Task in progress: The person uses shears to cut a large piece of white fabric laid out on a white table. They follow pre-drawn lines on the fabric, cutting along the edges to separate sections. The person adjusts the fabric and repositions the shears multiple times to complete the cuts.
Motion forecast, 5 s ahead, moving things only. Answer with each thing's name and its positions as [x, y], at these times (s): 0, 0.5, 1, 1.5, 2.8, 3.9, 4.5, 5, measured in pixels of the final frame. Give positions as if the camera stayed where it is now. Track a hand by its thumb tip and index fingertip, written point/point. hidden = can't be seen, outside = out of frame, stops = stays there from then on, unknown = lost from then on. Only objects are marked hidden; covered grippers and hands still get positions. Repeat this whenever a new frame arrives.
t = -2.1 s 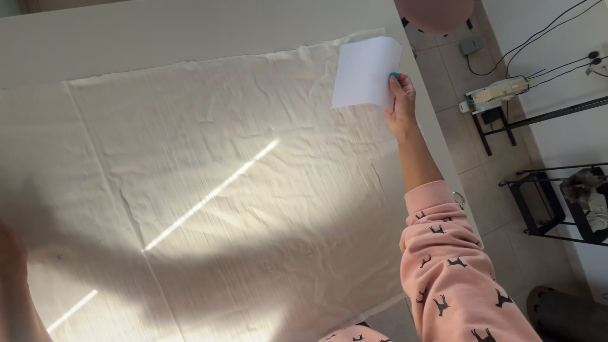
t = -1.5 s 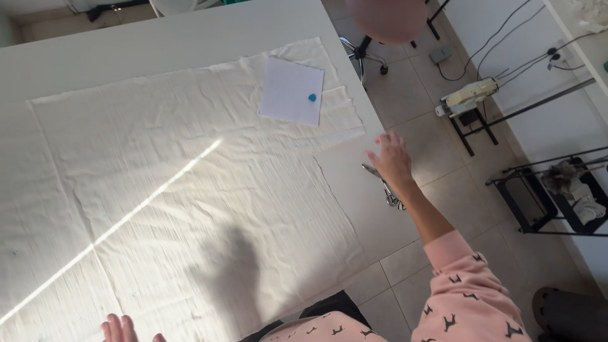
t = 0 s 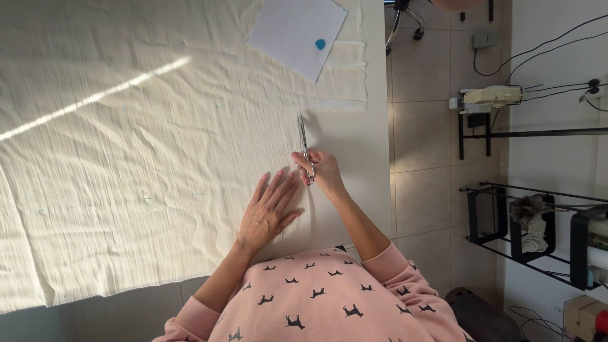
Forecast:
metal shears: [306, 152] [302, 145] [302, 138] [301, 137] [371, 111] [326, 92] [325, 94] [316, 95]
left hand: [303, 212]/[299, 182] [303, 212]/[297, 183] [302, 212]/[297, 183] [302, 211]/[296, 183] [336, 145]/[321, 136] [318, 114]/[297, 103] stops
right hand: [294, 155]/[298, 165] [288, 150]/[297, 162] [288, 144]/[296, 155] [287, 141]/[295, 153] [361, 120]/[357, 117] [332, 107]/[337, 102] [332, 108]/[340, 103] [323, 111]/[334, 105]

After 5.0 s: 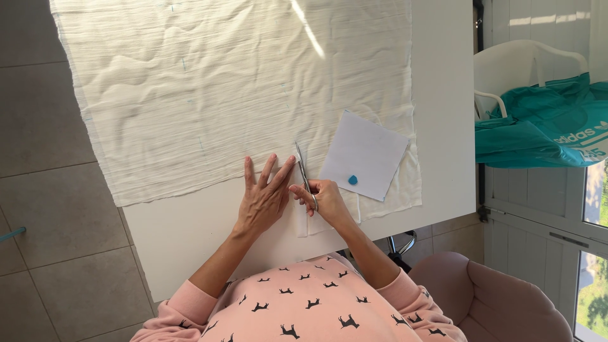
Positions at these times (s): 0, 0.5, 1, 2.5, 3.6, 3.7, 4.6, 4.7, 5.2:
metal shears: [306, 179] [305, 168] [303, 161] [296, 133] [291, 110] [290, 109] [289, 89] [289, 85] [286, 75]
right hand: [291, 188]/[298, 200] [289, 177]/[296, 189] [289, 169]/[297, 183] [278, 140]/[287, 154] [273, 114]/[281, 133] [272, 114]/[282, 132] [269, 91]/[279, 111] [269, 86]/[278, 107] [267, 77]/[277, 97]

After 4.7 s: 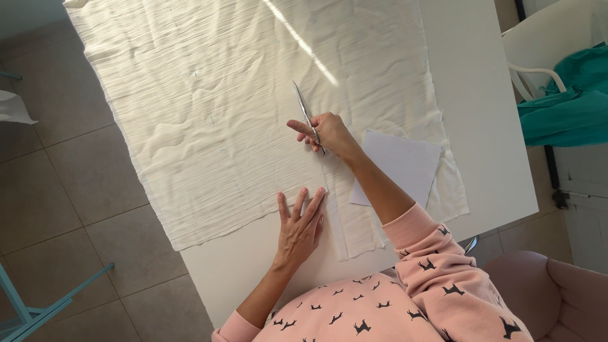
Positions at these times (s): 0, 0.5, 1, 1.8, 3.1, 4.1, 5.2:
metal shears: [309, 120] [305, 110] [302, 101] [295, 82] [284, 55] [280, 35] [271, 16]
right hand: [290, 126]/[302, 141] [287, 117]/[300, 132] [282, 104]/[296, 122] [273, 86]/[289, 105] [260, 55]/[278, 78] [255, 33]/[271, 60] [244, 13]/[264, 40]

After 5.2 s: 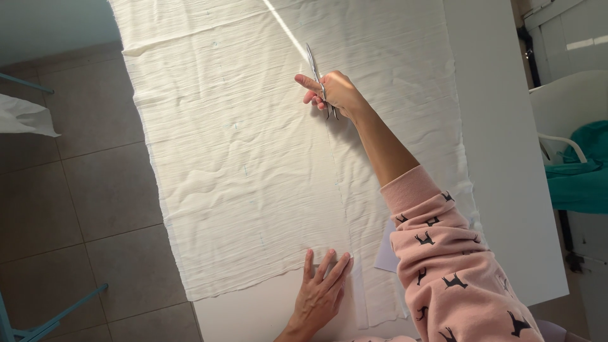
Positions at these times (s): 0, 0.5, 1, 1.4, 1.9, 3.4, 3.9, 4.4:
metal shears: [319, 83] [317, 70] [312, 62] [312, 55] [342, 133] [338, 275] [340, 271] [349, 273]
large white fabric: [295, 136] [295, 136] [295, 136] [295, 136] [295, 136] [270, 177] [252, 176] [251, 229]
left hand: [342, 285]/[351, 259] [342, 284]/[350, 259] [341, 286]/[349, 260] [343, 285]/[350, 260] [319, 287]/[328, 269] [197, 287]/[193, 275] [206, 283]/[199, 271] [187, 296]/[171, 281]
right hand: [296, 79]/[308, 102] [291, 65]/[304, 92] [287, 57]/[303, 83] [287, 49]/[302, 77] [319, 155]/[328, 148] [324, 282]/[332, 272] [328, 278]/[334, 269] [340, 277]/[348, 273]

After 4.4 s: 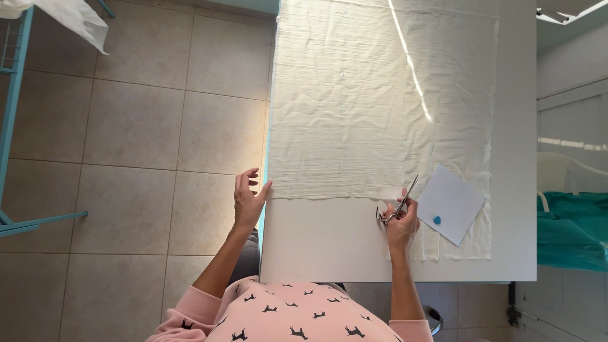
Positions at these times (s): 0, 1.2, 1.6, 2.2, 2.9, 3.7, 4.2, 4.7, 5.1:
metal shears: [401, 203] [341, 216] [343, 208] [344, 201] [345, 192] [344, 180] [342, 173] [343, 167] [344, 159]
left hand: [274, 183]/[261, 170] [327, 207]/[338, 191] [329, 206]/[340, 190] [328, 210]/[339, 192] [324, 212]/[338, 196] [323, 214]/[336, 199] [320, 217]/[336, 200] [321, 216]/[340, 196] [322, 213]/[342, 195]
right hand: [392, 206]/[400, 203] [329, 220]/[332, 231] [330, 212]/[333, 224] [331, 205]/[334, 219] [333, 195]/[336, 211] [331, 180]/[335, 197] [329, 174]/[330, 190] [329, 168]/[331, 183] [329, 160]/[332, 176]

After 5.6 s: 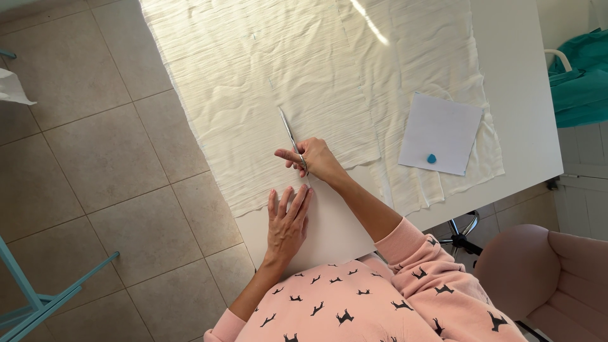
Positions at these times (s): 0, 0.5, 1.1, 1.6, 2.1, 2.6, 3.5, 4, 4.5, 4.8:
metal shears: [295, 145] [289, 132] [286, 121] [282, 112] [277, 100] [273, 88] [268, 75] [264, 67] [261, 55] [260, 52]
right hand: [275, 153]/[290, 166] [270, 140]/[284, 155] [265, 128]/[279, 142] [262, 117]/[277, 133] [256, 104]/[271, 123] [250, 92]/[267, 112] [243, 76]/[262, 97] [239, 65]/[258, 90] [234, 52]/[253, 80] [234, 47]/[252, 75]

